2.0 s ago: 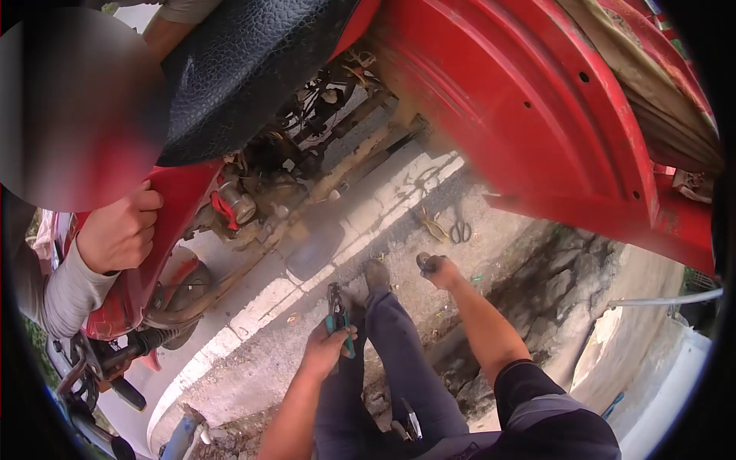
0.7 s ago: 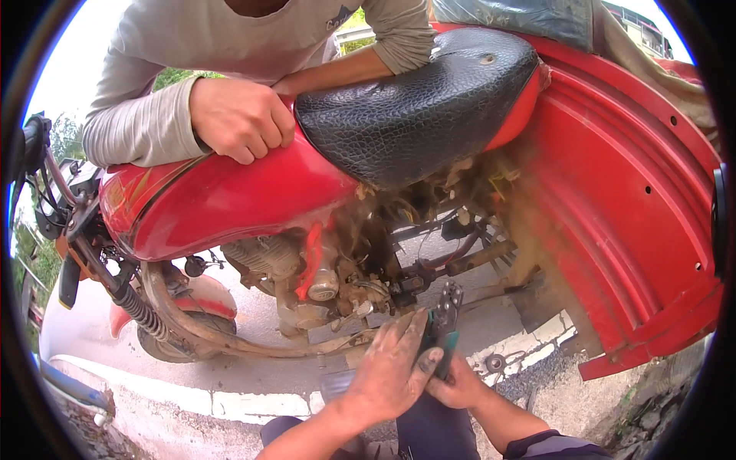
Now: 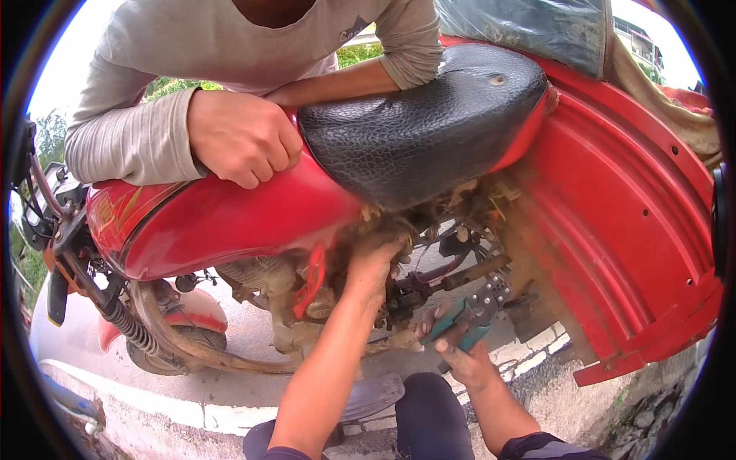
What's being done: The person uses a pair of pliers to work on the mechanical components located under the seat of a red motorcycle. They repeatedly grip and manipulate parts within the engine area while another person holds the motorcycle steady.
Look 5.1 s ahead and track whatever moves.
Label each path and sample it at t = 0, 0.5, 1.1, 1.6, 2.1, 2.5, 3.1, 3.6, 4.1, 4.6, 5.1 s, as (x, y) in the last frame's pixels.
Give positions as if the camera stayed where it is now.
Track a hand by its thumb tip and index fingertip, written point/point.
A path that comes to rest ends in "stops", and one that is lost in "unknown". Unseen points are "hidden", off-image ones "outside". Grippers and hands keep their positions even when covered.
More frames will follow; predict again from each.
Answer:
green-handled pliers: (473, 313) (438, 249) (433, 244) (454, 239) (455, 232) (454, 235) (449, 234) (458, 235) (462, 246) (449, 248) (433, 266)
left hand: (399, 237)/(403, 239) (397, 250)/(400, 248) (393, 245)/(397, 245) (403, 244)/(404, 243) (397, 245)/(401, 245) (400, 241)/(404, 240) (400, 240)/(404, 236) (400, 249)/(399, 238) (388, 251)/(402, 238) (389, 244)/(409, 234) (401, 249)/(408, 240)
right hand: (436, 338)/(437, 313) (404, 250)/(416, 246) (397, 251)/(412, 240) (408, 252)/(421, 245) (422, 246)/(427, 236) (417, 252)/(425, 242) (414, 249)/(422, 241) (422, 248)/(430, 240) (420, 252)/(432, 245) (414, 259)/(419, 251) (399, 289)/(402, 269)

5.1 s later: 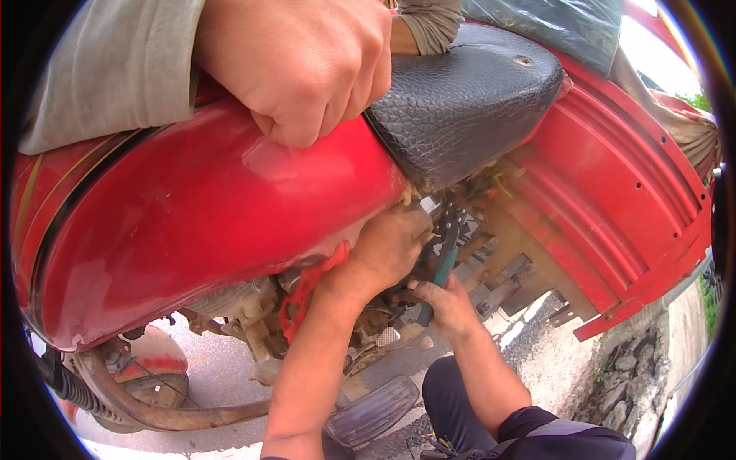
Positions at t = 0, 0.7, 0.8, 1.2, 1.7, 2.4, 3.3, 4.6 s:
green-handled pliers: (446, 253) (436, 249) (430, 248) (416, 251) (428, 249) (428, 246) (482, 245) (466, 236)
right hand: (413, 285)/(408, 261) (407, 283)/(407, 262) (407, 281)/(413, 254) (405, 276)/(422, 240) (405, 282)/(407, 249) (405, 282)/(398, 259) (445, 255)/(455, 239) (433, 258)/(430, 244)

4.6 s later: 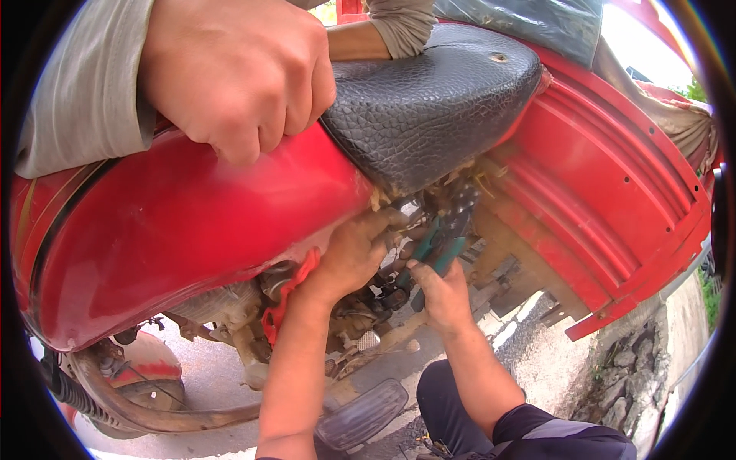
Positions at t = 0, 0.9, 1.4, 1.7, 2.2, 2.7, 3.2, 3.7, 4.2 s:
green-handled pliers: (445, 239) (422, 252) (423, 248) (423, 247) (424, 248) (421, 247) (405, 245) (412, 245) (422, 244)
right hand: (412, 262)/(409, 248) (398, 278)/(395, 266) (397, 278)/(391, 262) (397, 280)/(390, 263) (398, 284)/(390, 263) (397, 279)/(395, 257) (383, 277)/(391, 242) (387, 277)/(389, 252) (392, 281)/(386, 260)

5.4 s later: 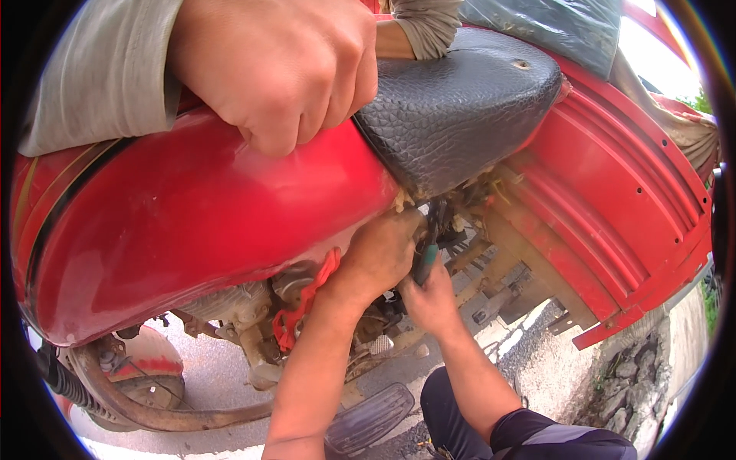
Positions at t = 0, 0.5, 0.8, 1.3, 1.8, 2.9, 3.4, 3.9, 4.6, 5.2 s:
green-handled pliers: (429, 246) (431, 245) (435, 243) (439, 244) (536, 271) (446, 317) (476, 316) (482, 273) (444, 249) (440, 253)
left hand: (400, 240)/(414, 228) (415, 240)/(421, 225) (420, 238)/(426, 224) (421, 240)/(429, 224) (420, 242)/(424, 211) (393, 269)/(403, 254) (388, 248)/(408, 230) (408, 231)/(408, 222) (405, 236)/(414, 219) (401, 238)/(418, 223)
right hand: (404, 275)/(413, 248) (400, 260)/(409, 250) (403, 255)/(413, 244) (412, 252)/(422, 245) (498, 282)/(509, 234) (430, 351)/(418, 325) (475, 356)/(451, 306) (479, 316)/(472, 266) (442, 282)/(425, 268) (434, 279)/(419, 264)

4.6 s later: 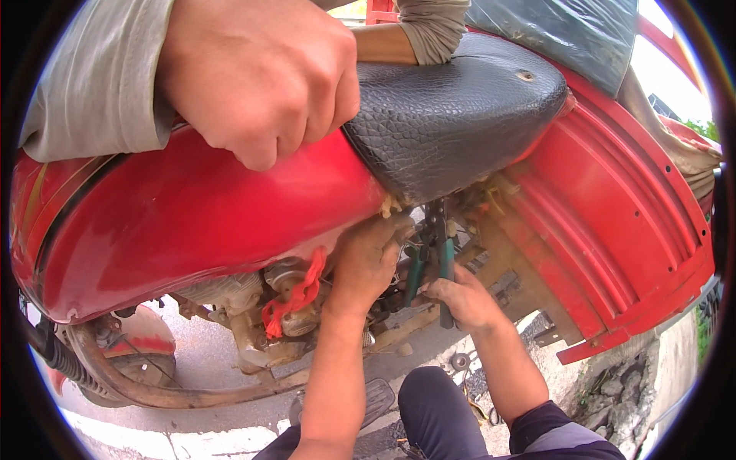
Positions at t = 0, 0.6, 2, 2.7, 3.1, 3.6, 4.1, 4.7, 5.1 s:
green-handled pliers: (432, 253) (428, 256) (427, 252) (418, 249) (418, 246) (481, 279) (465, 254) (473, 251) (460, 234)
right hand: (428, 285)/(413, 270) (420, 281)/(406, 265) (398, 265)/(392, 255) (396, 272)/(403, 247) (402, 255)/(409, 246) (447, 294)/(455, 263) (420, 248)/(433, 244) (419, 246)/(433, 242) (412, 242)/(428, 227)

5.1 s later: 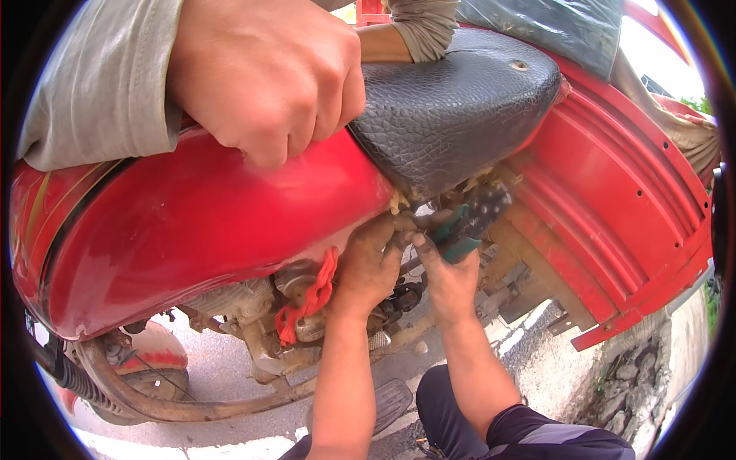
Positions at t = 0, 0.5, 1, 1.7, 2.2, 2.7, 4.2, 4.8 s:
green-handled pliers: (468, 227) (465, 240) (460, 247) (428, 247) (429, 248) (431, 249) (542, 246) (503, 267)
left hand: (406, 234)/(409, 229) (405, 235)/(405, 228) (403, 233)/(407, 225) (405, 235)/(410, 225) (407, 238)/(410, 228) (405, 237)/(413, 226) (413, 240)/(409, 223) (395, 242)/(388, 223)
right hand: (421, 238)/(436, 222) (424, 242)/(431, 233) (414, 254)/(423, 245) (402, 273)/(397, 261) (403, 275)/(397, 263) (402, 277)/(398, 262) (508, 236)/(514, 225) (467, 286)/(468, 268)

